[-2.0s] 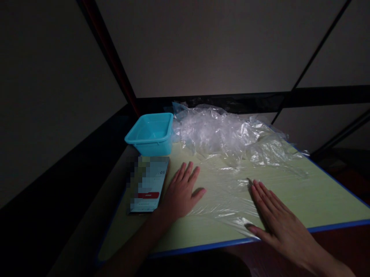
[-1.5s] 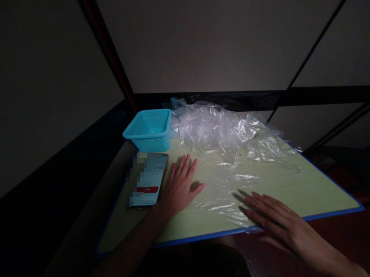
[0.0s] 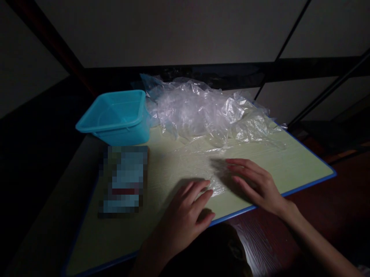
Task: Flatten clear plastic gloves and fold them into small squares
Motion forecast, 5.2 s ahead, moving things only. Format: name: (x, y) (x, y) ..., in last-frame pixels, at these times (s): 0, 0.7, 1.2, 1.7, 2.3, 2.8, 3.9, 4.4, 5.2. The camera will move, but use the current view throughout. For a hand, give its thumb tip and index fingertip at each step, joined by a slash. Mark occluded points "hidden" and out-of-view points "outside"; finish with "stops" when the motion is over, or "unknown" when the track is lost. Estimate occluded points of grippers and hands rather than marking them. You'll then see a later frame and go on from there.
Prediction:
left hand: (208, 208)/(215, 195) (209, 205)/(214, 200) (213, 215)/(222, 208) (213, 215)/(221, 210) (213, 214)/(220, 210) (212, 215)/(219, 212) (209, 214)/(217, 212) (201, 218)/(210, 216) (217, 210)/(221, 210)
right hand: (234, 180)/(224, 168) (224, 223)/(213, 192) (223, 210)/(215, 187) (218, 196)/(217, 179) (220, 190)/(221, 170) (217, 193)/(213, 176) (219, 189)/(214, 174) stops

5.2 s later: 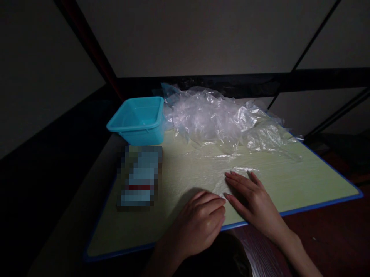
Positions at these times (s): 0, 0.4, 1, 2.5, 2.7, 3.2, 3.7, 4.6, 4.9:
clear plastic glove: (216, 174) (215, 174) (214, 178) (218, 182) (219, 182) (221, 183) (218, 182) (214, 182) (213, 182)
left hand: (225, 215)/(229, 216) (225, 216)/(229, 215) (199, 161)/(205, 153) (200, 164)/(203, 166) (202, 160)/(208, 166) (211, 168)/(214, 166) (195, 159)/(200, 162) (170, 156)/(175, 157) (174, 173)/(183, 166)
right hand: (229, 195)/(223, 180) (229, 193)/(225, 175) (212, 152)/(205, 147) (221, 155)/(215, 149) (216, 156)/(214, 156) (215, 170)/(219, 168) (216, 173)/(222, 170) (216, 174)/(220, 170) (224, 152)/(224, 154)

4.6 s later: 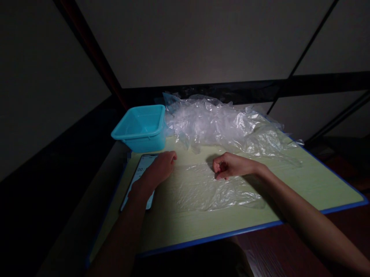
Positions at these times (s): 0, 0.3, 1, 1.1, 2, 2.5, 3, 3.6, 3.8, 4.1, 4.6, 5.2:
clear plastic glove: (214, 188) (213, 188) (208, 198) (206, 200) (210, 206) (210, 206) (211, 205) (213, 205) (212, 205) (209, 205) (212, 211) (210, 211)
left hand: (171, 162)/(176, 163) (175, 179)/(183, 172) (202, 222)/(212, 217) (206, 231)/(216, 227) (182, 189)/(193, 181) (185, 184)/(198, 174) (188, 182)/(200, 175) (186, 184)/(201, 177) (182, 185)/(200, 176) (185, 181)/(196, 176) (205, 182)/(207, 186) (193, 181)/(202, 184)
right hand: (216, 180)/(220, 176) (223, 159)/(224, 160) (216, 178)/(209, 169) (212, 182)/(204, 171) (218, 160)/(210, 156) (203, 160)/(191, 155) (206, 153)/(194, 146) (213, 146)/(205, 140) (213, 147)/(204, 142) (212, 151)/(203, 151) (225, 174)/(212, 165) (238, 222)/(215, 192)

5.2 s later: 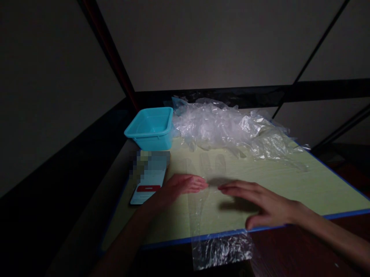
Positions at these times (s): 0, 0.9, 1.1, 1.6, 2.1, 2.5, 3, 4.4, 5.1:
clear plastic glove: (215, 208) (211, 203) (214, 204) (215, 208) (214, 207) (215, 203) (214, 185) (216, 205) (216, 205)
left hand: (200, 178)/(207, 183) (192, 226)/(204, 208) (193, 220)/(205, 205) (196, 220)/(207, 211) (195, 217)/(204, 203) (194, 209)/(202, 206) (194, 200)/(198, 205) (199, 209)/(211, 195) (198, 212)/(210, 188)
right hand: (243, 218)/(221, 190) (243, 235)/(221, 214) (243, 229)/(223, 208) (246, 213)/(226, 208) (246, 208)/(227, 202) (244, 202)/(227, 198) (240, 195)/(228, 191) (240, 200)/(228, 197) (240, 200)/(229, 198)

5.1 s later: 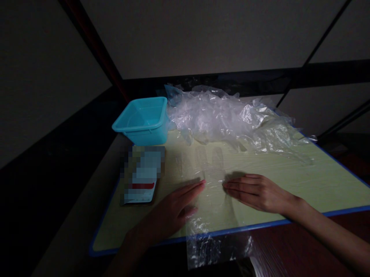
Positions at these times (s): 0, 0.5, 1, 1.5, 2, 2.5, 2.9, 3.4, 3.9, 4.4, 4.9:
clear plastic glove: (213, 202) (214, 202) (207, 174) (202, 165) stops
left hand: (194, 209)/(207, 185) (198, 204)/(211, 189) (194, 184)/(203, 175) (194, 175)/(190, 159) (185, 179)/(175, 159) (182, 183)/(178, 161) (182, 184)/(179, 163) (186, 182)/(181, 163) (187, 183)/(185, 165) stops
right hand: (238, 196)/(227, 194) (238, 197)/(226, 196) (230, 183)/(229, 188) (225, 172)/(222, 164) (226, 171)/(225, 157) (224, 169)/(223, 159) (224, 166)/(224, 155) (224, 169)/(223, 156) (222, 164)/(220, 148) (222, 163)/(218, 143) (219, 168)/(214, 146)

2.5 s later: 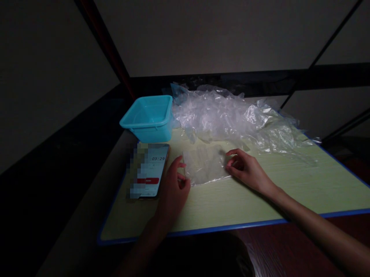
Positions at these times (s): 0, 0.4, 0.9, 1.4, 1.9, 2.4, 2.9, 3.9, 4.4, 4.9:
left hand: (186, 179)/(182, 158) (186, 181)/(184, 160) (189, 179)/(185, 160) (191, 179)/(189, 162) (191, 179)/(190, 164) (191, 179)/(190, 164) (190, 179)/(190, 165) (188, 181)/(187, 162) stops
right hand: (227, 167)/(226, 158) (228, 164)/(227, 154) (227, 167)/(226, 154) (225, 162)/(223, 147) (225, 161)/(222, 142) (223, 166)/(218, 145) (223, 166)/(217, 145) (226, 167)/(225, 147) (229, 168)/(230, 149) (230, 170)/(229, 150)

